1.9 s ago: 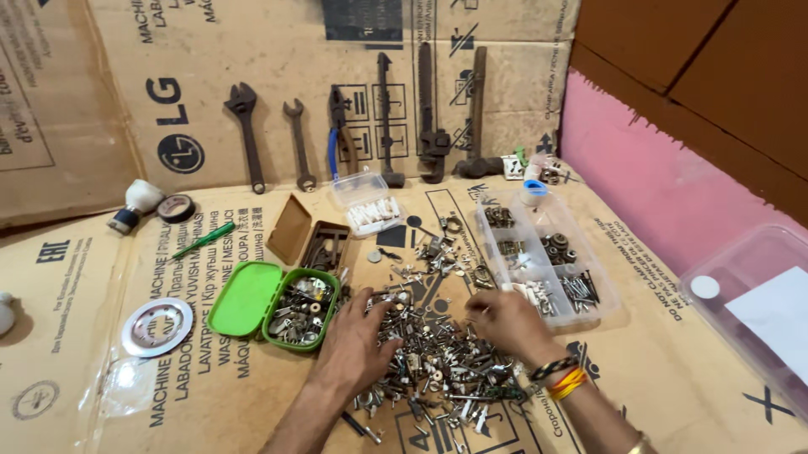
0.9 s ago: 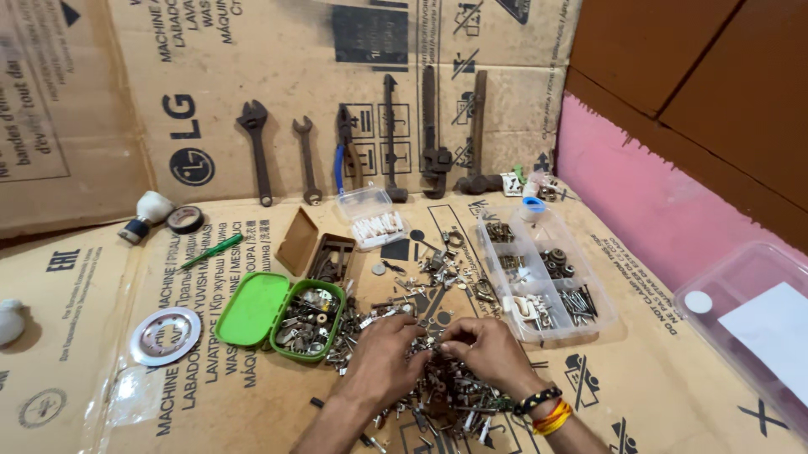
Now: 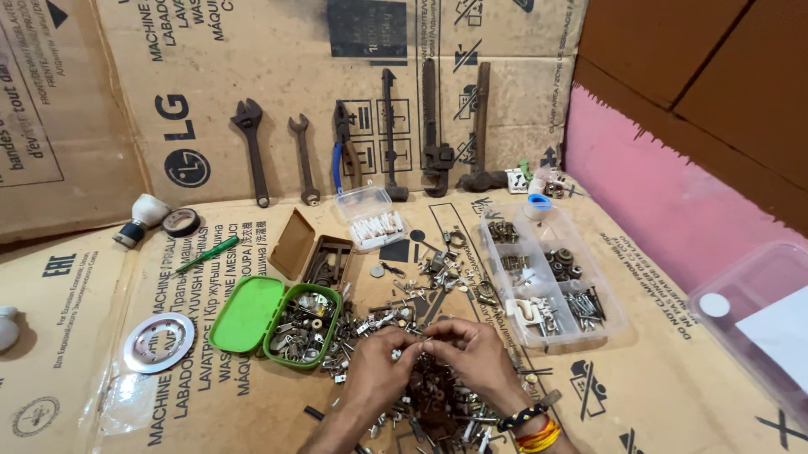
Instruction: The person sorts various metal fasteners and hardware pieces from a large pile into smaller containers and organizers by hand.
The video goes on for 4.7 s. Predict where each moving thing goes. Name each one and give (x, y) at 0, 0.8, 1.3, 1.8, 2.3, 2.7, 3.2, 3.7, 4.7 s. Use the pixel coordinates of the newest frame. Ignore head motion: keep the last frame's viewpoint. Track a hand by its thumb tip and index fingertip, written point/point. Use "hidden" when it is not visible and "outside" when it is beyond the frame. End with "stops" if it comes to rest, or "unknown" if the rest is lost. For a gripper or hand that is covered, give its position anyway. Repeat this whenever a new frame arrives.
thin silver screw: (422, 338) (439, 343) (484, 307) (551, 282) (552, 282) hidden hidden hidden hidden
small dark metal washer: hidden hidden hidden hidden hidden hidden (462, 336) (482, 291) (551, 271)
left hand: (421, 347)/(421, 347) (423, 357)/(426, 355) (409, 348)/(408, 349) (401, 343)/(403, 337) (401, 351)/(403, 347) (402, 351)/(404, 344) (401, 348)/(403, 342) (399, 350)/(402, 340) (399, 356)/(395, 328)
right hand: (431, 346)/(428, 335) (461, 333)/(454, 328) (496, 302)/(488, 294) (557, 283)/(554, 273) (551, 290)/(554, 280) (466, 352)/(463, 347) (464, 336)/(462, 331) (500, 292)/(486, 281) (564, 273)/(554, 264)

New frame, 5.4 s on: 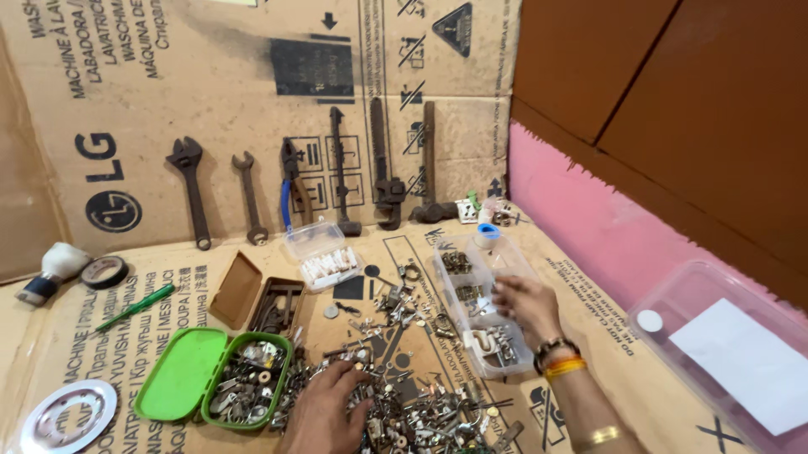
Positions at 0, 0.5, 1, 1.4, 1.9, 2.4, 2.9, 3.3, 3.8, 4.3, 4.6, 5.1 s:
slim metal screw: hidden hidden (405, 376) (404, 372) (513, 336) hidden hidden hidden hidden hidden hidden hidden
small metal nut: hidden hidden hidden hidden hidden hidden hidden hidden (390, 385) (378, 390) (368, 390) (395, 368)
left hand: (367, 403)/(367, 371) (365, 400)/(359, 376) (361, 406)/(358, 379) (361, 409)/(357, 381) (359, 406)/(355, 374) (352, 395)/(346, 367) (352, 399)/(349, 368) (351, 403)/(349, 372) (353, 403)/(350, 376) (371, 401)/(370, 382) (369, 397)/(364, 386) (361, 402)/(367, 389)
right hand: (502, 290)/(499, 283) (477, 290)/(474, 282) (414, 381)/(410, 369) (416, 373)/(416, 367) (520, 339)/(519, 331) (430, 371)/(428, 362) (393, 388)/(380, 380) (384, 399)/(372, 391) (403, 388)/(397, 384) (391, 385)/(381, 379) (383, 399)/(373, 383) (408, 367)/(401, 358)

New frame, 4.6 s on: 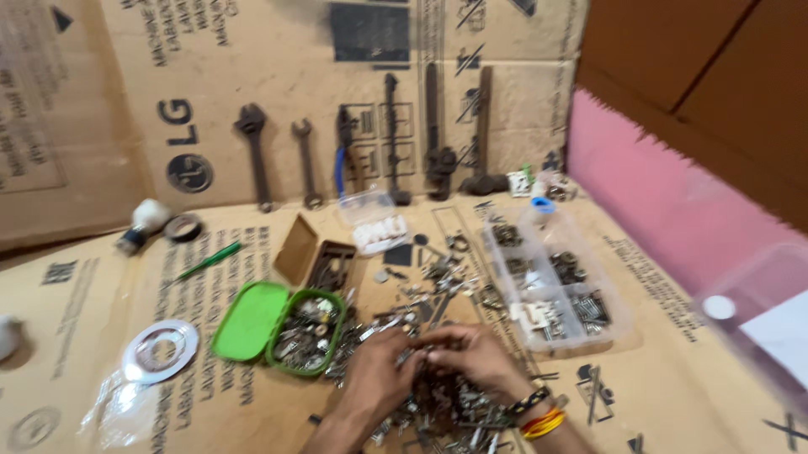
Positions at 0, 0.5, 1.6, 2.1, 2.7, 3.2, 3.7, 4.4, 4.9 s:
small metal nut: (418, 348) (443, 331) (437, 330) (426, 341) (477, 299) (573, 271) (570, 272) (554, 279) (564, 238)
right hand: (432, 358)/(422, 342) (456, 330)/(449, 322) (447, 341)/(441, 324) (433, 343)/(434, 340) (484, 307)/(477, 302) (578, 273)/(577, 264) (573, 273)/(573, 273) (560, 281)/(559, 272) (566, 229)/(566, 228)

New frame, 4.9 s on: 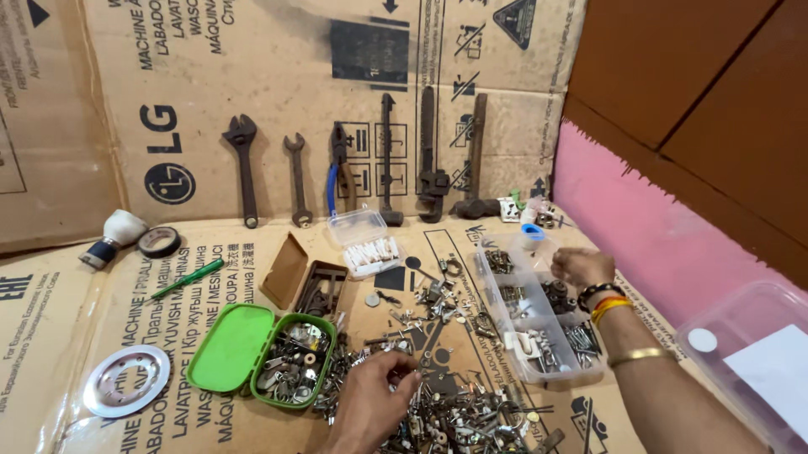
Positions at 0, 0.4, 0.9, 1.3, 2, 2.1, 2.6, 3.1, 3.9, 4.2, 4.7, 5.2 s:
small brass fitting: hidden hidden hidden (452, 323) (475, 328) (498, 329) (524, 264) (523, 257) hidden hidden hidden hidden
left hand: (412, 377)/(410, 368) (413, 380)/(411, 370) (413, 387)/(406, 376) (411, 384)/(407, 367) (410, 390)/(408, 375) (410, 392)/(408, 376) (410, 392)/(410, 374) (407, 391)/(405, 375) (403, 389)/(402, 378) (405, 392)/(406, 378) (403, 391)/(403, 372) (403, 385)/(401, 369)
right hand: (556, 253)/(557, 252) (523, 307)/(519, 299) (444, 302)/(442, 279) (456, 330)/(452, 321) (483, 342)/(475, 332) (504, 332)/(498, 322) (523, 267)/(528, 261) (525, 258)/(524, 251) (430, 350)/(430, 321) (466, 344)/(459, 335) (536, 305)/(531, 297) (496, 257)/(500, 252)

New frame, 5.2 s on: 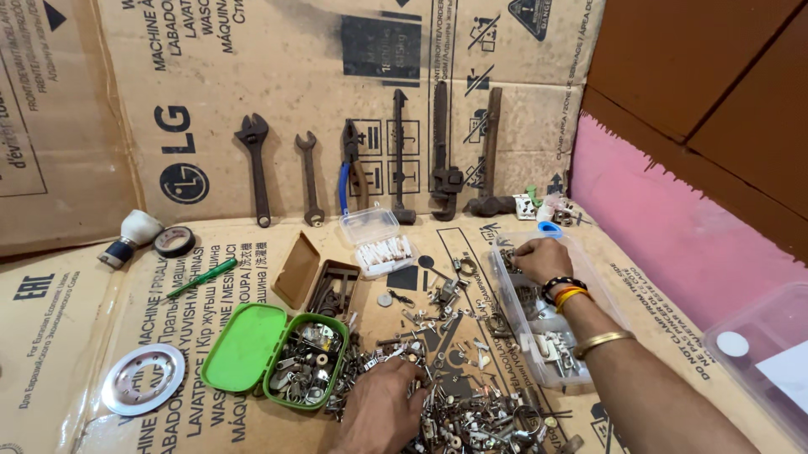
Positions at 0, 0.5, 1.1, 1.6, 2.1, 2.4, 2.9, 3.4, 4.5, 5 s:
white plastic wall plug: hidden hidden hidden hidden hidden hidden hidden (484, 346) (412, 248) hidden
left hand: (420, 393)/(418, 376) (412, 384)/(407, 343) (417, 385)/(390, 328) (411, 386)/(385, 328) (413, 380)/(385, 325) (415, 382)/(386, 327) (415, 388)/(390, 339) (415, 385)/(392, 333) stops
right hand: (514, 261)/(519, 256) (481, 277)/(477, 273) (470, 341)/(465, 336) (626, 332)/(617, 324) (567, 312)/(563, 303) (495, 361)/(484, 351) (502, 363)/(487, 346) (494, 352)/(487, 343) (418, 251)/(413, 245) (509, 346)/(503, 335)

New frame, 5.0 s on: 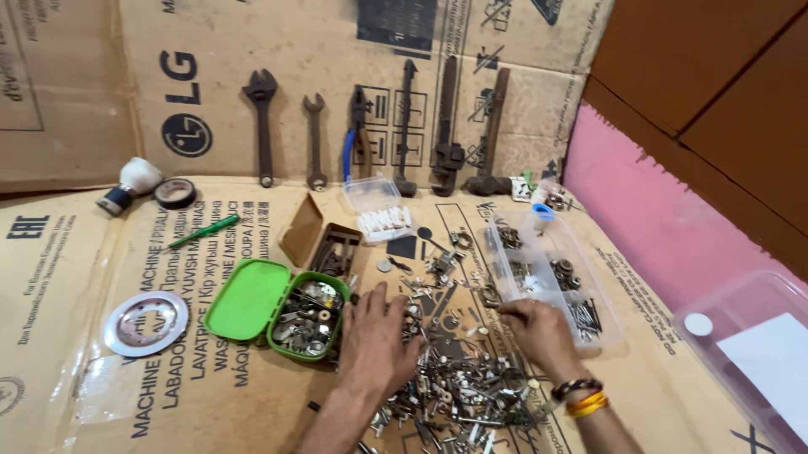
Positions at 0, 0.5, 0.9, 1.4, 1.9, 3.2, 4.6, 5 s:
white plastic wall plug: hidden (475, 333) (463, 296) (410, 221) hidden hidden hidden hidden
right hand: (504, 314)/(498, 305) (480, 329)/(477, 326) (466, 302)/(463, 299) (417, 223)/(412, 222) (448, 249)/(444, 243) (473, 306)/(470, 295) (565, 309)/(556, 302) (560, 314)/(546, 306)

